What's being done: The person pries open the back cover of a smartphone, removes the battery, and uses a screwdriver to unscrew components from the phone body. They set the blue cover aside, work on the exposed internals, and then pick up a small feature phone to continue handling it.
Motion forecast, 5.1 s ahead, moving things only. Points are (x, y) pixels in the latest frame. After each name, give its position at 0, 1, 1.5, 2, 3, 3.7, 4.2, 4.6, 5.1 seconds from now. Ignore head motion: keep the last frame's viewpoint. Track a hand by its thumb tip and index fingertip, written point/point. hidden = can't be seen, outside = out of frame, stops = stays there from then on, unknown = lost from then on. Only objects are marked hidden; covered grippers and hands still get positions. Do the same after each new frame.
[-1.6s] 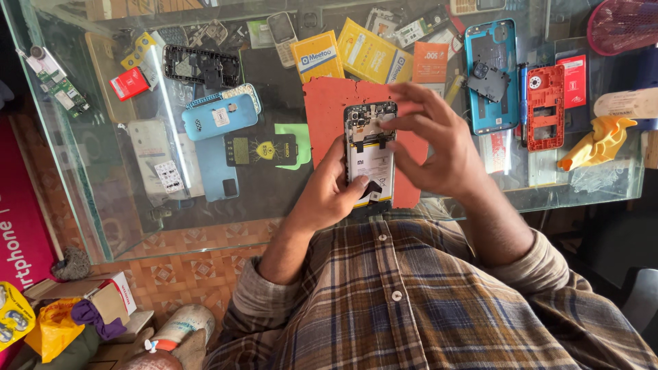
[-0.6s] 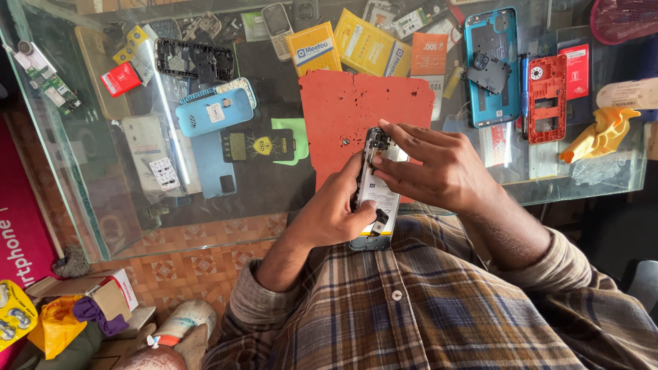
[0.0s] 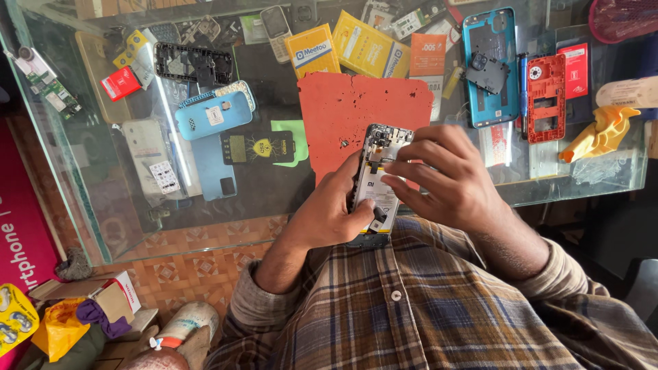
left hand: (370, 204)/(381, 154) (377, 206)/(383, 140) (374, 203)/(385, 147) (377, 205)/(385, 145) (380, 202)/(385, 142) (366, 172)/(396, 154) (372, 177)/(393, 145) (376, 179)/(391, 143) (375, 175)/(386, 138)
right hand: (388, 176)/(390, 164) (391, 173)/(398, 164) (387, 177)/(389, 162) (389, 172)/(394, 165) (399, 159)/(405, 148) (412, 148)/(423, 140) (407, 149)/(417, 143) (394, 165)/(400, 152) (397, 158)/(397, 152)

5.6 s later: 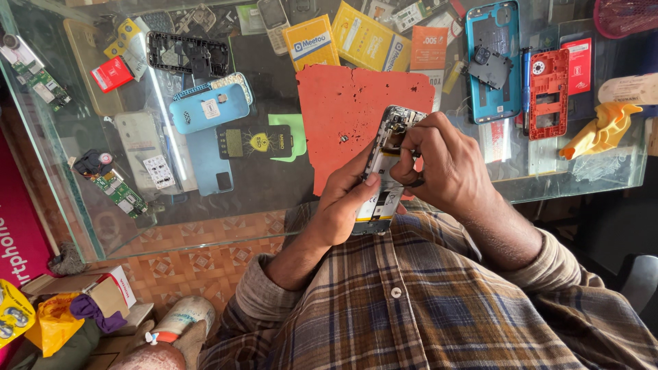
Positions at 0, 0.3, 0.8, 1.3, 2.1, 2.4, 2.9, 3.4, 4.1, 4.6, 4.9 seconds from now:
opened smartphone with exposed battery: (387, 172) (387, 172) (391, 183) (387, 175) (241, 164) (96, 189) outside outside hidden hidden hidden
feature phone circuit board with screen: (109, 183) (109, 183) (109, 183) (109, 183) (109, 183) (109, 183) (109, 183) (109, 183) (119, 206) (158, 223) (322, 195)
left hand: (375, 176)/(390, 135) (371, 176)/(388, 137) (386, 181)/(406, 155) (368, 173)/(397, 146) (235, 173)/(235, 138) (108, 211)/(76, 176) outside outside (97, 192)/(95, 183) (127, 216)/(161, 188) (299, 170)/(341, 163)
right hand: (401, 162)/(411, 145) (407, 155)/(416, 147) (410, 139)/(418, 134) (450, 133)/(448, 133) (391, 131)/(393, 117) (363, 150)/(346, 129) (316, 133)/(316, 124) (307, 132)/(308, 126) (192, 203)/(171, 170) (256, 210)/(246, 179) (361, 228)/(373, 181)

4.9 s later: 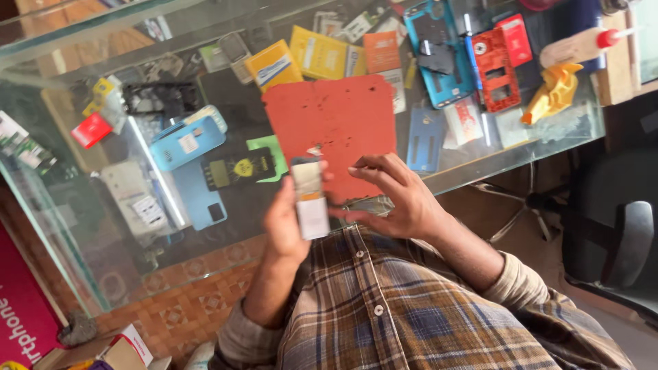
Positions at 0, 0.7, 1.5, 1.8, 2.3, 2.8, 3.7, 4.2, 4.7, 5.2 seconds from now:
feature phone circuit board with screen: (311, 198) (379, 159) (345, 171) (333, 180) (338, 164) (353, 161) (348, 151) (374, 132) (347, 155) (327, 148)
left hand: (284, 178)/(322, 164) (339, 130)/(390, 129) (310, 157)/(357, 158) (292, 168)/(339, 160) (318, 180)/(323, 160) (337, 188)/(339, 162) (345, 172)/(341, 157) (352, 160)/(352, 144) (342, 151)/(338, 154) (320, 147)/(321, 144)
right hand: (350, 217)/(351, 171) (391, 206)/(381, 155) (359, 142)/(349, 121) (339, 164)/(328, 152) (343, 142)/(335, 137) (362, 122)/(351, 128) (361, 150)/(360, 148) (387, 131)/(389, 129) (457, 93)/(483, 70) (496, 108)/(539, 68)

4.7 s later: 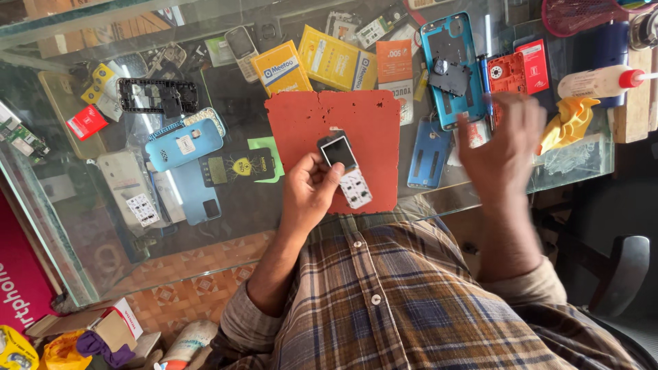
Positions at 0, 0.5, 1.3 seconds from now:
feature phone circuit board with screen: (344, 170) (324, 161) (325, 165)
orange feature phone housing: (506, 82) (513, 97) (350, 149)
left hand: (339, 167)/(336, 169) (317, 162)/(319, 158) (312, 168)/(315, 148)
right hand: (462, 120)/(491, 101) (501, 135)/(550, 100) (356, 180)/(364, 155)

